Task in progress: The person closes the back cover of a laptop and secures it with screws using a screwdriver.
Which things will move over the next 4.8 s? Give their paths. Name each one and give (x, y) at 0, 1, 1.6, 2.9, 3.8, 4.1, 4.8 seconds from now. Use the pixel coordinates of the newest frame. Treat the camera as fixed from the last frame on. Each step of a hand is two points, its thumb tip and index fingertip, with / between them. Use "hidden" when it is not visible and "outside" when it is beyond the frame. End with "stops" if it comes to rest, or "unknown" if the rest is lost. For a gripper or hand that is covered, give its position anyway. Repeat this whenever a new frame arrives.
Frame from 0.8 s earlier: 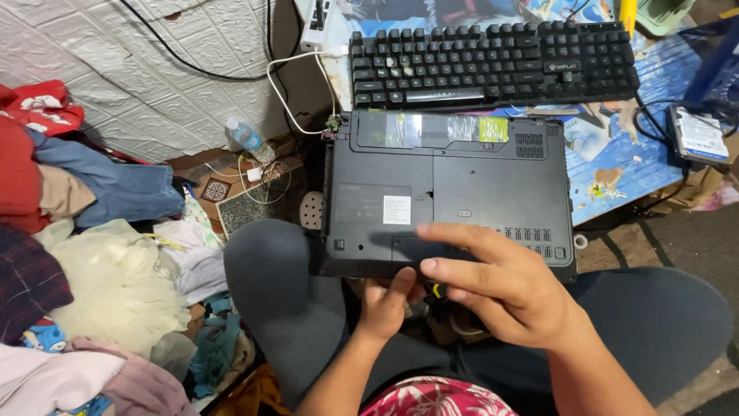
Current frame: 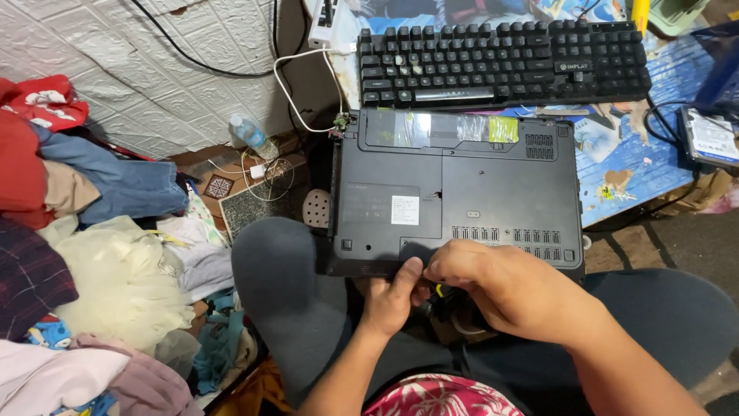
black laptop: (455, 194) (455, 191) (455, 194) (454, 198) (471, 194) (459, 197) (455, 209)
left hand: (416, 260)/(419, 284) (418, 257)/(417, 273) (415, 257)/(416, 274) (450, 275)/(475, 321) (533, 336)/(530, 308) (427, 294)/(461, 247) (426, 249)/(446, 232)
right hand: (465, 278)/(436, 276) (467, 282)/(442, 267) (454, 279)/(445, 263) (622, 141)/(611, 132) (657, 223)/(643, 209) (592, 261)/(586, 235) (608, 250)/(571, 230)

